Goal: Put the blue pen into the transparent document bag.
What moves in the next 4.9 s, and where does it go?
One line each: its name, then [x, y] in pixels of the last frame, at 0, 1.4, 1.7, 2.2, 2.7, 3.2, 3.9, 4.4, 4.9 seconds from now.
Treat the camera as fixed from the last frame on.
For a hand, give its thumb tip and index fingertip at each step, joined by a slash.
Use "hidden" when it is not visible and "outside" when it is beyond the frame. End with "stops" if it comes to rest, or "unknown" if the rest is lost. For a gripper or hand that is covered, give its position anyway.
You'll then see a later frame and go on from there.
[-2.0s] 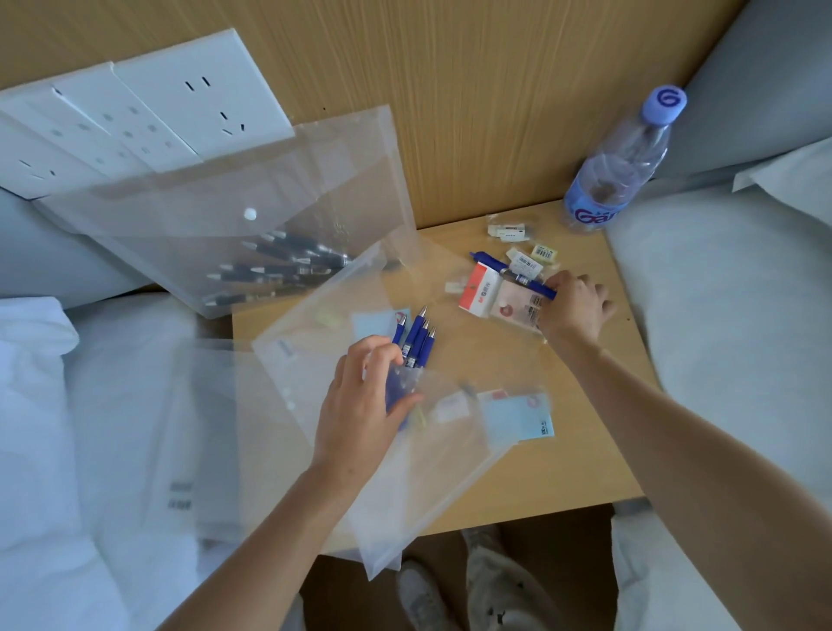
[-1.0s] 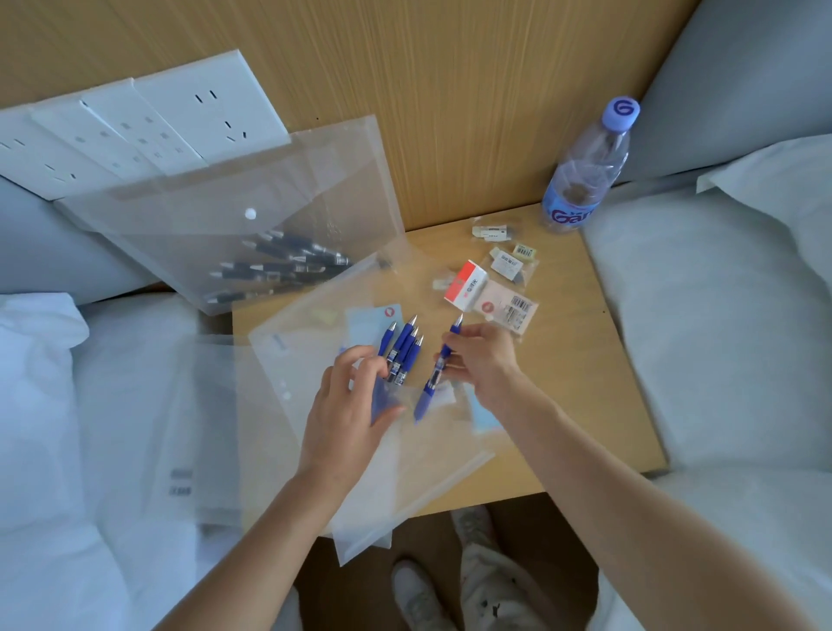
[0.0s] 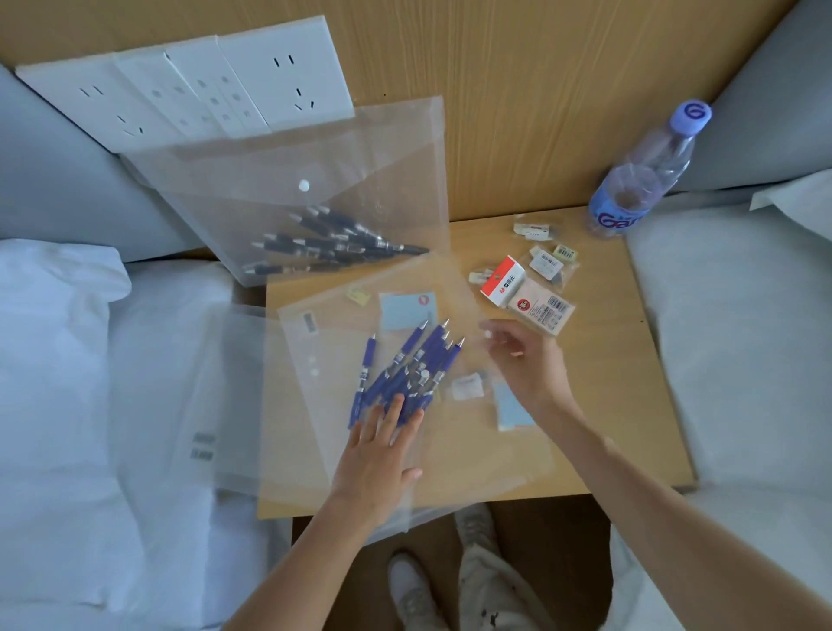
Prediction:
transparent document bag with blue pens: [413, 390] [388, 396] [390, 396] [389, 393] [384, 388] stops
left hand: [424, 461]/[419, 397] [406, 445]/[416, 392] [404, 444]/[417, 393] [410, 447]/[418, 395] [420, 461]/[417, 397] stops
right hand: [492, 342]/[478, 328] [426, 394]/[420, 365] [434, 379]/[423, 368] [439, 367]/[434, 361] [447, 409]/[440, 358] [443, 383]/[435, 379] [445, 392]/[432, 374] [441, 397]/[425, 369] [449, 425]/[437, 380]

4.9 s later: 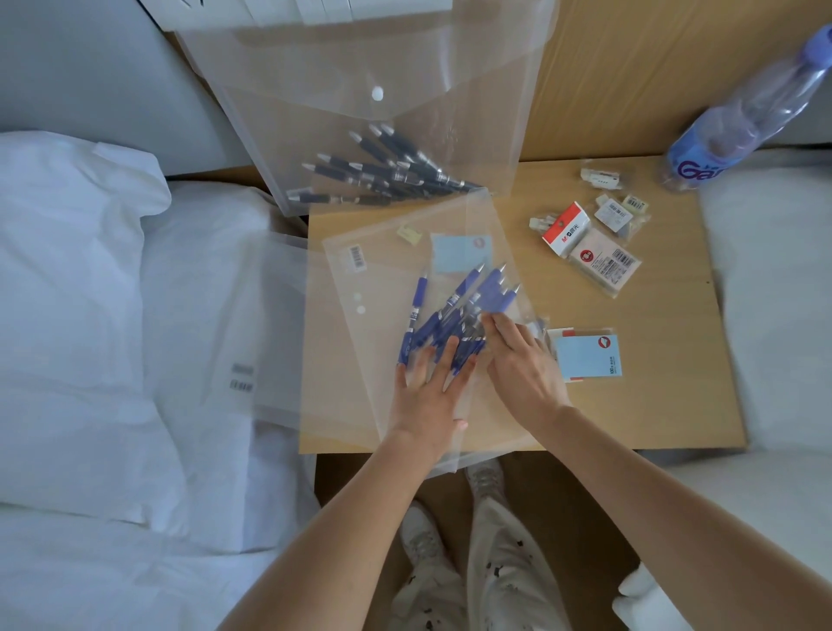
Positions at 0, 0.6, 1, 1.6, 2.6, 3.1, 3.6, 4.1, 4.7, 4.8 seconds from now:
left hand: [470, 412]/[473, 343] [471, 412]/[472, 343] [468, 413]/[472, 345] [470, 413]/[472, 343] [467, 410]/[471, 344] [468, 409]/[470, 340] [461, 384]/[439, 320] [456, 389]/[439, 328] [461, 389]/[450, 327] [461, 384]/[448, 324]
right hand: [501, 374]/[491, 328] [491, 365]/[477, 320] [498, 336]/[489, 324] [506, 353]/[490, 324] [479, 322]/[498, 311] [477, 320]/[496, 309] [462, 336]/[491, 313] [510, 307]/[503, 318] [524, 302]/[509, 300] [538, 292]/[526, 288]

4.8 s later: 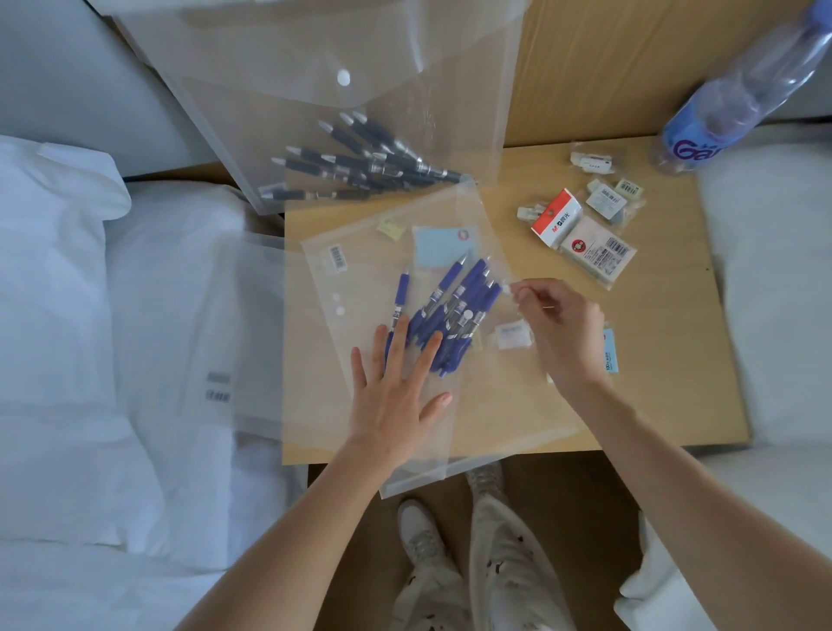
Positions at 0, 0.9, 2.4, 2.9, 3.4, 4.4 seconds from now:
transparent document bag with blue pens: [432, 333] [429, 342] [490, 333] [722, 102] hidden hidden
left hand: [449, 388]/[432, 325] [347, 351]/[324, 325] [348, 260]/[350, 263] [215, 145]/[213, 142] unknown
right hand: [526, 288]/[513, 285] [514, 338]/[503, 301] [651, 330]/[649, 335] unknown

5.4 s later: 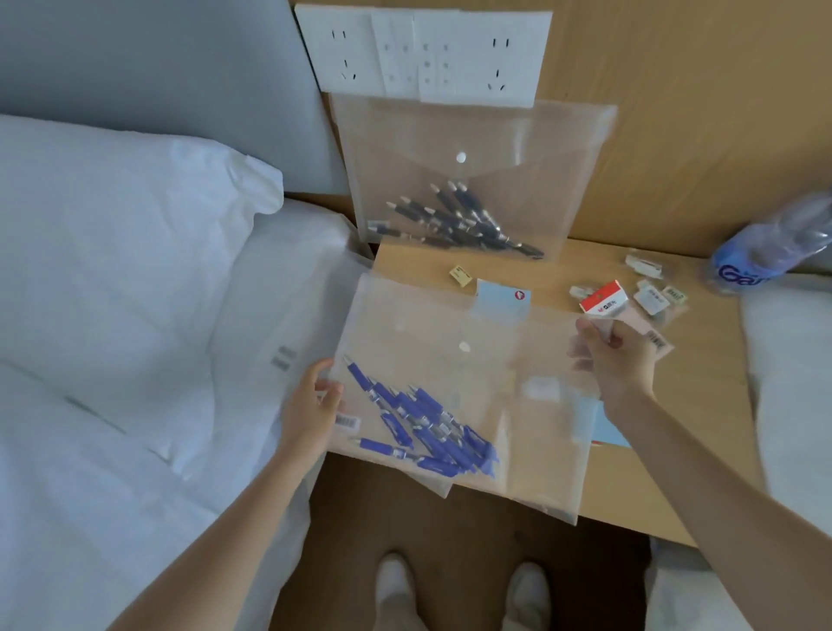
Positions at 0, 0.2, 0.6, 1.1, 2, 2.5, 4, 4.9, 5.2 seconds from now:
transparent document bag with blue pens: [462, 394] [444, 397] [433, 395] [437, 391] [431, 391] [430, 391] [430, 389] [436, 389] [439, 371]
left hand: [339, 378]/[333, 360] [322, 391]/[314, 370] [376, 390]/[367, 359] [440, 406]/[430, 386] [445, 407]/[438, 365] [442, 405]/[436, 364] [445, 408]/[435, 368] [319, 387]/[312, 386] [321, 377]/[315, 376]
right hand: [583, 323]/[581, 331] [539, 313]/[549, 314] [463, 380]/[463, 331] [479, 367]/[446, 352] [463, 362]/[440, 348] [448, 355]/[438, 352] [451, 390]/[439, 354] [546, 378]/[543, 374] [558, 363]/[554, 363]

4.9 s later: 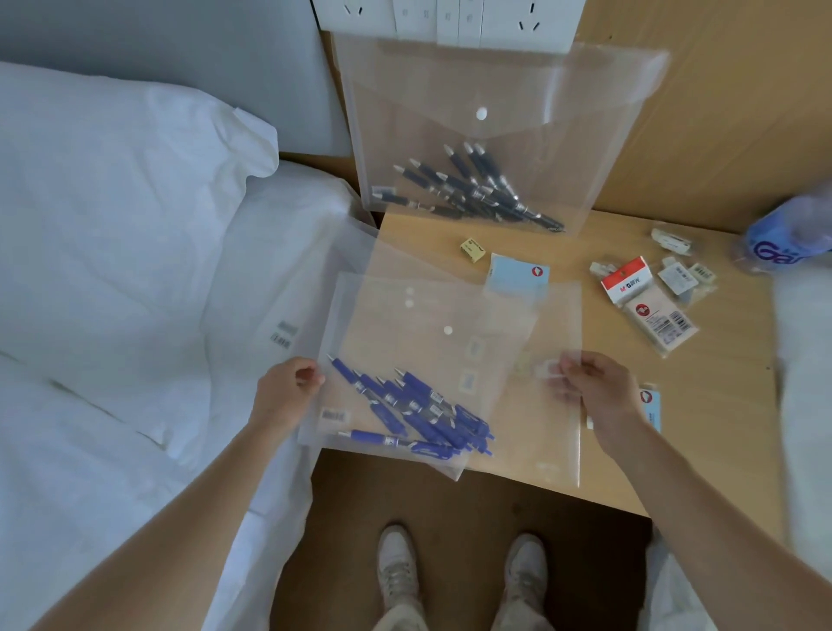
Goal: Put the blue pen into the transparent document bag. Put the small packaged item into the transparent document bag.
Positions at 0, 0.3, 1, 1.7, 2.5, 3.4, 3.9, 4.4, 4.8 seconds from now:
transparent document bag with blue pens: [449, 373] [453, 355] [515, 99] [487, 118] [490, 113] [478, 136] stops
transparent document bag: [397, 345] [397, 345] [397, 345] [397, 345] [397, 345] [381, 350] [392, 369] stops
left hand: [321, 368]/[314, 366] [323, 359]/[317, 358] [351, 178]/[348, 176] [346, 186]/[347, 183] [358, 155]/[357, 126] [386, 351]/[358, 313] [389, 394]/[362, 332] [385, 395]/[364, 332] [384, 398]/[369, 329]
right hand: [563, 361]/[560, 357] [578, 346]/[574, 346] [654, 159]/[668, 150] [604, 174]/[609, 158] [614, 176]/[616, 156] [475, 309]/[491, 280] [410, 343]/[418, 289] [422, 316]/[423, 326] [471, 284]/[465, 291]

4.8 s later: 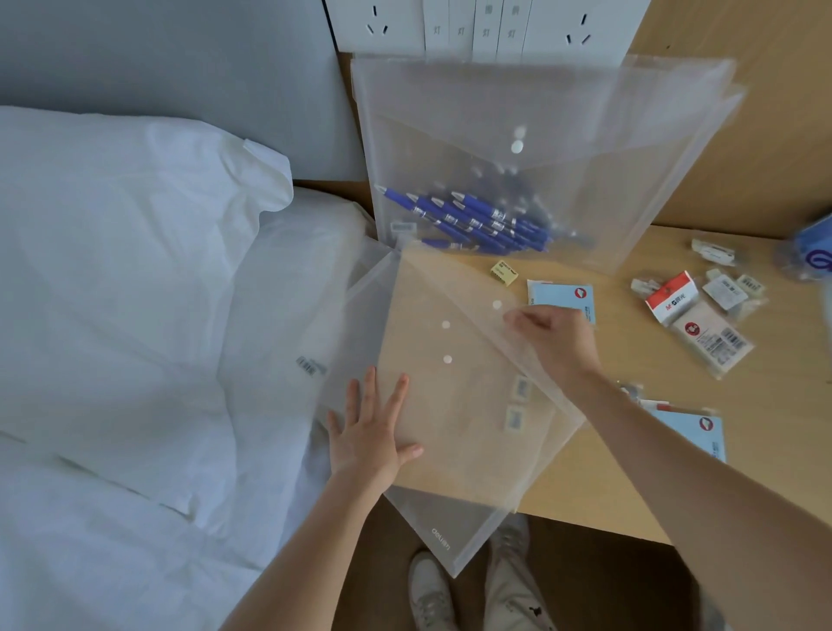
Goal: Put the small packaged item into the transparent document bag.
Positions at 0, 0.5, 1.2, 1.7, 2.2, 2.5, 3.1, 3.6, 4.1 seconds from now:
transparent document bag: [435, 406] [426, 433] [432, 437] [415, 422] [399, 427] [394, 423] [432, 435] [422, 421] [423, 417]
small yellow eraser: [570, 394] [570, 394] [570, 394] [570, 394] [569, 393] [600, 386] [477, 430] [469, 406] [469, 406]
small clear packet with white label: [629, 392] [629, 392] [629, 392] [629, 392] [629, 392] [629, 392] [629, 392] [612, 396] [651, 348]
left hand: [423, 440]/[401, 366] [472, 416]/[465, 345] [488, 461]/[491, 433] [473, 439]/[459, 410] [441, 419]/[422, 405] [433, 418]/[417, 403] [481, 446]/[463, 413] [476, 418]/[449, 398] [472, 417]/[450, 393]
right hand: [512, 314]/[505, 321] [562, 362]/[552, 364] [596, 395]/[583, 395] [609, 400]/[590, 390] [571, 406]/[573, 360] [589, 398]/[601, 367] [482, 432]/[465, 406] [628, 407]/[614, 363] [638, 351]/[651, 348]

